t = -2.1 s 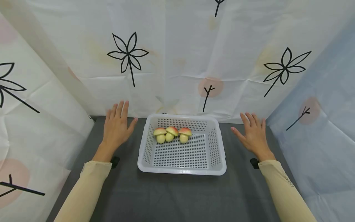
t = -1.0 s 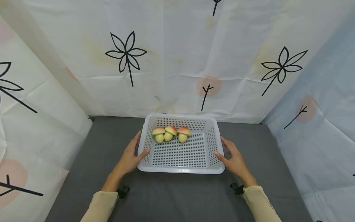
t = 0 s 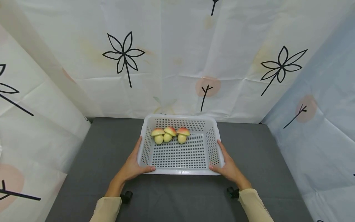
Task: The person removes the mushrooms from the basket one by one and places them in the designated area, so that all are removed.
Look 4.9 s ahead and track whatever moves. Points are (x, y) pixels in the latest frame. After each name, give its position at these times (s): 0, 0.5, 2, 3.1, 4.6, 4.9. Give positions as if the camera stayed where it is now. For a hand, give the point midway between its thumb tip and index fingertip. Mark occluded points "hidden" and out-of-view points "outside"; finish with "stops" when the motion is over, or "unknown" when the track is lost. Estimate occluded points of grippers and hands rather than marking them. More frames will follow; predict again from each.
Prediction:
right hand: (213, 153) (213, 156) (213, 155) (215, 140) (183, 134) (182, 135)

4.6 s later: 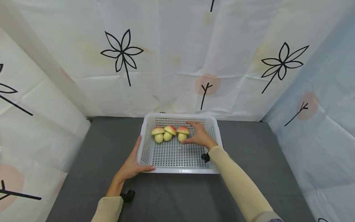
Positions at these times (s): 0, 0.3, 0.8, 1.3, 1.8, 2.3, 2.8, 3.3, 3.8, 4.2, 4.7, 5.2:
toy mushroom with red and yellow cap: (183, 134) (183, 134) (183, 134) (183, 133) (185, 131) (190, 125) (201, 123) (219, 124) (229, 127) (230, 135) (229, 138) (229, 138)
right hand: (183, 132) (182, 134) (181, 135) (182, 134) (184, 133) (188, 127) (200, 125) (218, 124) (229, 127) (230, 136) stops

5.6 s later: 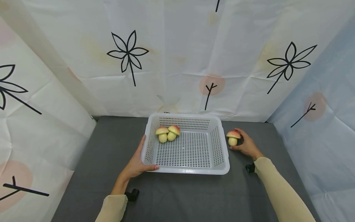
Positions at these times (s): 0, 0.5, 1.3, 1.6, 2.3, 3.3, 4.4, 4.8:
right hand: (233, 139) (236, 132) (212, 119) (199, 120) (188, 127) (172, 132) stops

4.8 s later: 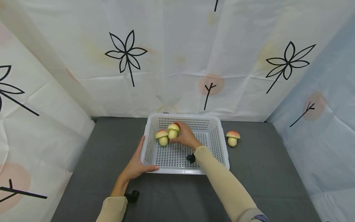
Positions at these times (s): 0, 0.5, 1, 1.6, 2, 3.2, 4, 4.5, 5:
toy mushroom with red and yellow cap: (173, 131) (177, 128) (191, 125) (212, 124) (225, 124) (249, 134) (248, 140) stops
right hand: (171, 132) (174, 129) (189, 126) (210, 125) (224, 125) (248, 134) (247, 140) stops

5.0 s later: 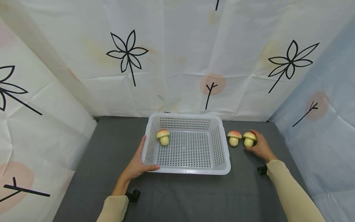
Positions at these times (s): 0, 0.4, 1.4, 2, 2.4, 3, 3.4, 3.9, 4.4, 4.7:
right hand: (248, 140) (249, 140) (253, 131) (242, 127) (229, 126) (216, 126) (208, 126) (195, 128) (179, 133) (172, 135)

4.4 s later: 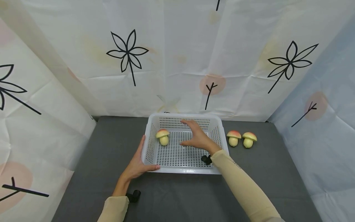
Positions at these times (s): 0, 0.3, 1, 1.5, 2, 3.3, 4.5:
toy mushroom with red and yellow cap: (163, 137) (163, 137) (163, 137) (163, 137) (162, 137) (161, 137) (182, 130)
right hand: (179, 132) (172, 135) (163, 137) (159, 138) (159, 139) (158, 138) (180, 132)

